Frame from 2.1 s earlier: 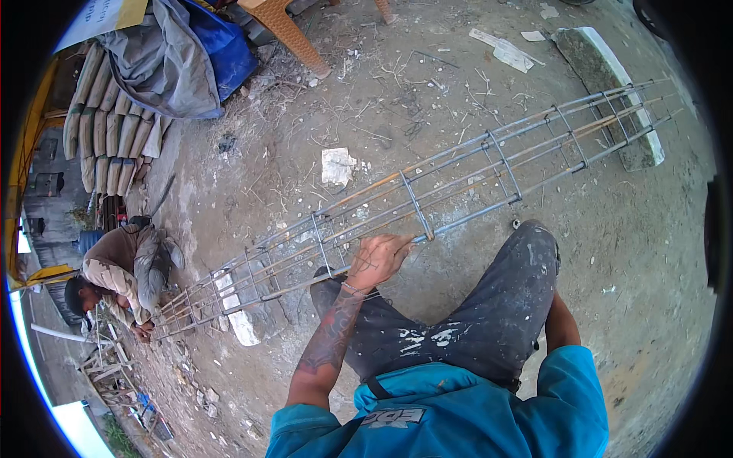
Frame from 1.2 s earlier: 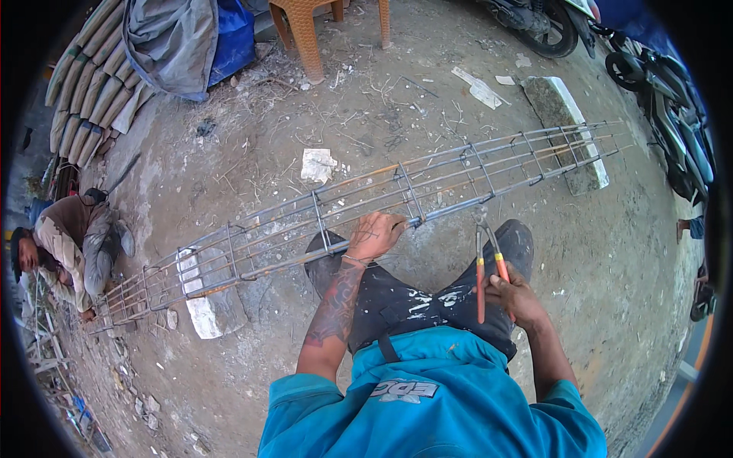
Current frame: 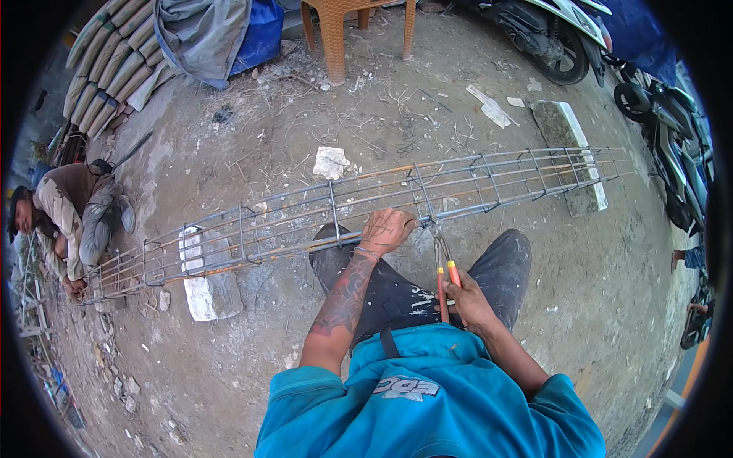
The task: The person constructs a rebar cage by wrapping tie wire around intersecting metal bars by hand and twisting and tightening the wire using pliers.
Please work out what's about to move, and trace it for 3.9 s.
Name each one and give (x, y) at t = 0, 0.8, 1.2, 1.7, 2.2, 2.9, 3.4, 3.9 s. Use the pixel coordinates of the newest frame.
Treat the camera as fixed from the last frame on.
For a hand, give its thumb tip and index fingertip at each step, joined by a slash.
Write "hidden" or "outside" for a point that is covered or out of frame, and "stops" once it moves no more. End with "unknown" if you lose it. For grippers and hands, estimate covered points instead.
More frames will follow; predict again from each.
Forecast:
red-handled pliers: (443, 266) (451, 251) (461, 268) (474, 236) (471, 221) (465, 254) (465, 268) (463, 264)
thin tie wire: hidden hidden hidden hidden hidden (471, 226) (456, 242) hidden
left hand: (417, 224)/(413, 219) (462, 261)/(466, 254) (451, 223)/(461, 235) (476, 217)/(484, 223) (468, 207)/(481, 211) (462, 233)/(469, 243) (434, 234)/(460, 242) (464, 237)/(462, 243)
right hand: (444, 284)/(441, 276) (462, 285)/(467, 266) (471, 278)/(461, 285) (505, 244)/(505, 235) (500, 226)/(495, 215) (475, 284)/(481, 278) (468, 285)/(466, 292) (470, 294)/(482, 277)

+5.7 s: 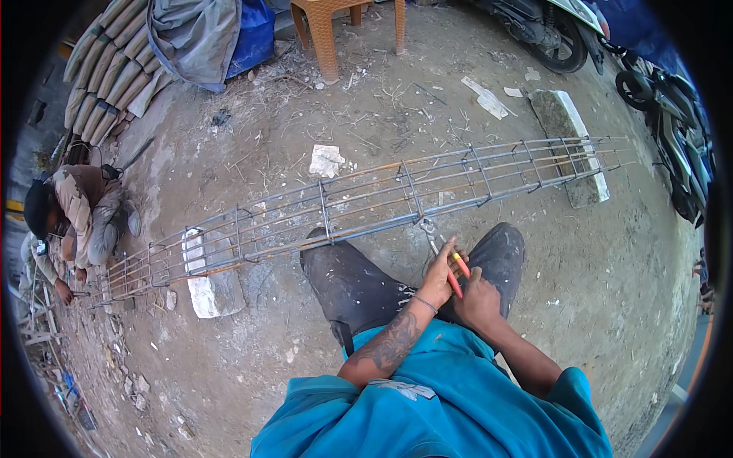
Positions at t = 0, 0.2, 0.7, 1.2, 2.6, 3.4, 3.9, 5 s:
thin tie wire: hidden hidden (461, 232) (446, 245) hidden hidden hidden hidden
left hand: (453, 237)/(457, 248) (440, 236)/(450, 249) (444, 225)/(453, 239) (423, 230)/(446, 240) (423, 237)/(436, 240) (430, 220)/(439, 235) (432, 221)/(442, 233) (420, 222)/(431, 231)
right hand: (447, 299)/(459, 289) (452, 293)/(469, 272) (464, 288)/(472, 272) (453, 291)/(461, 281) (446, 286)/(435, 276) (451, 283)/(466, 275) stops

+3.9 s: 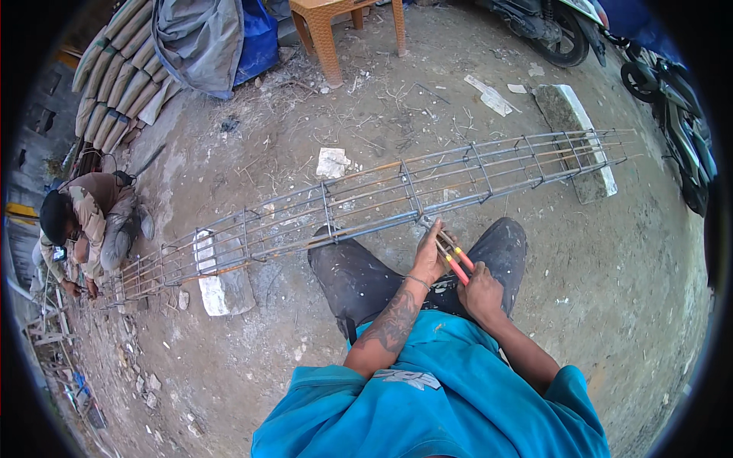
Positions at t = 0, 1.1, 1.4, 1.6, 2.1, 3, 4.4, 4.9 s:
red-handled pliers: (451, 253) (445, 250) (450, 262) (472, 274) (494, 283) (500, 298) (505, 292) (505, 292)
thin tie wire: hidden hidden hidden hidden (456, 281) (461, 248) (445, 213) (441, 241)
left hand: (435, 218)/(446, 229) (424, 219)/(435, 228) (427, 224)/(442, 233) (462, 234)/(473, 247) (473, 260)/(480, 264) (463, 231)/(480, 234) (392, 243)/(395, 266) (405, 268)/(402, 280)
right hand: (457, 288)/(473, 275) (456, 284)/(473, 269) (439, 296)/(446, 292) (470, 306)/(465, 291) (504, 323)/(496, 298) (502, 309)/(514, 301) (526, 184)/(513, 184) (518, 153)/(512, 156)

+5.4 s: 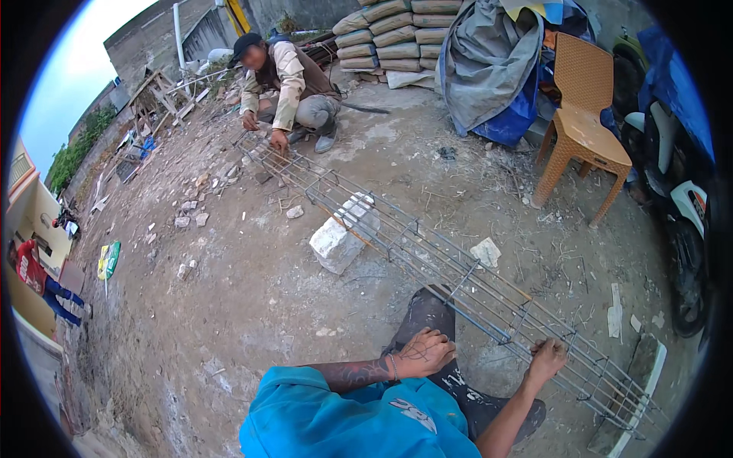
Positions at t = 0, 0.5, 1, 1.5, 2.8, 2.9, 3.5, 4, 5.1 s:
thin tie wire: (490, 347) (525, 344) (522, 328) (527, 345) (511, 350) (506, 355) (501, 346) (477, 382) (496, 373)
left hand: (456, 357)/(461, 349) (521, 339)/(520, 345) (514, 329)/(516, 320) (519, 336)/(511, 352) (494, 348)/(503, 348) (488, 350)/(500, 350) (492, 344)/(495, 340) (458, 379)/(472, 380) (484, 377)/(484, 375)
right hand: (551, 337)/(544, 339) (549, 343)/(537, 341) (533, 318)/(526, 320) (540, 348)/(536, 338) (517, 363)/(518, 355) (513, 366)/(512, 359) (505, 357)/(513, 347) (474, 386)/(471, 396) (522, 362)/(515, 355)

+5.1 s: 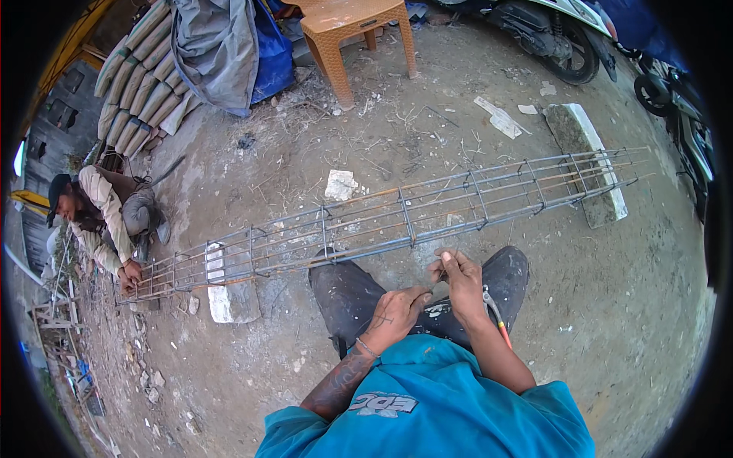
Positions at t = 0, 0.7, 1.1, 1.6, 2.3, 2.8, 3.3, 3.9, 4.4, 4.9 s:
thin tie wire: (434, 283) (440, 237) (447, 233) (437, 221) (419, 211) (415, 202) (419, 200) (420, 211) (416, 210) (423, 214)
left hand: (426, 297)/(426, 293) (414, 236)/(411, 228) (403, 200)/(403, 194) (423, 201)/(414, 199) (412, 200)/(411, 196) (415, 205)/(408, 202) (415, 220)/(407, 214) (419, 215)/(411, 213) (411, 214)/(405, 215) (420, 220)/(415, 222)
right hand: (448, 253)/(437, 252) (465, 235)/(458, 234) (463, 245)/(458, 236) (447, 234)/(444, 227) (432, 224)/(431, 223) (431, 223)/(426, 198) (434, 217)/(417, 200) (416, 211)/(426, 203) (413, 214)/(421, 207) (419, 216)/(426, 212)

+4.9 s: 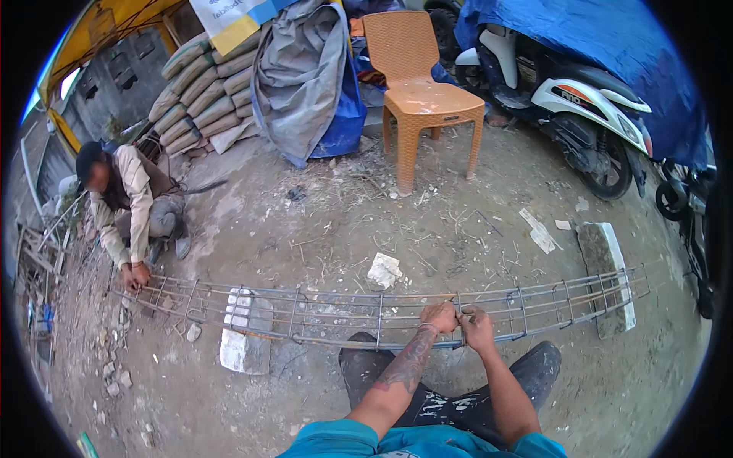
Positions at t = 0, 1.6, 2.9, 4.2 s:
thin tie wire: (458, 315) (449, 308) (444, 303) (441, 296)
left hand: (453, 320)/(447, 321) (449, 304)/(444, 301) stops
right hand: (457, 317)/(462, 314) (451, 309)/(455, 307) (453, 315)/(444, 307) (445, 294)/(449, 291)

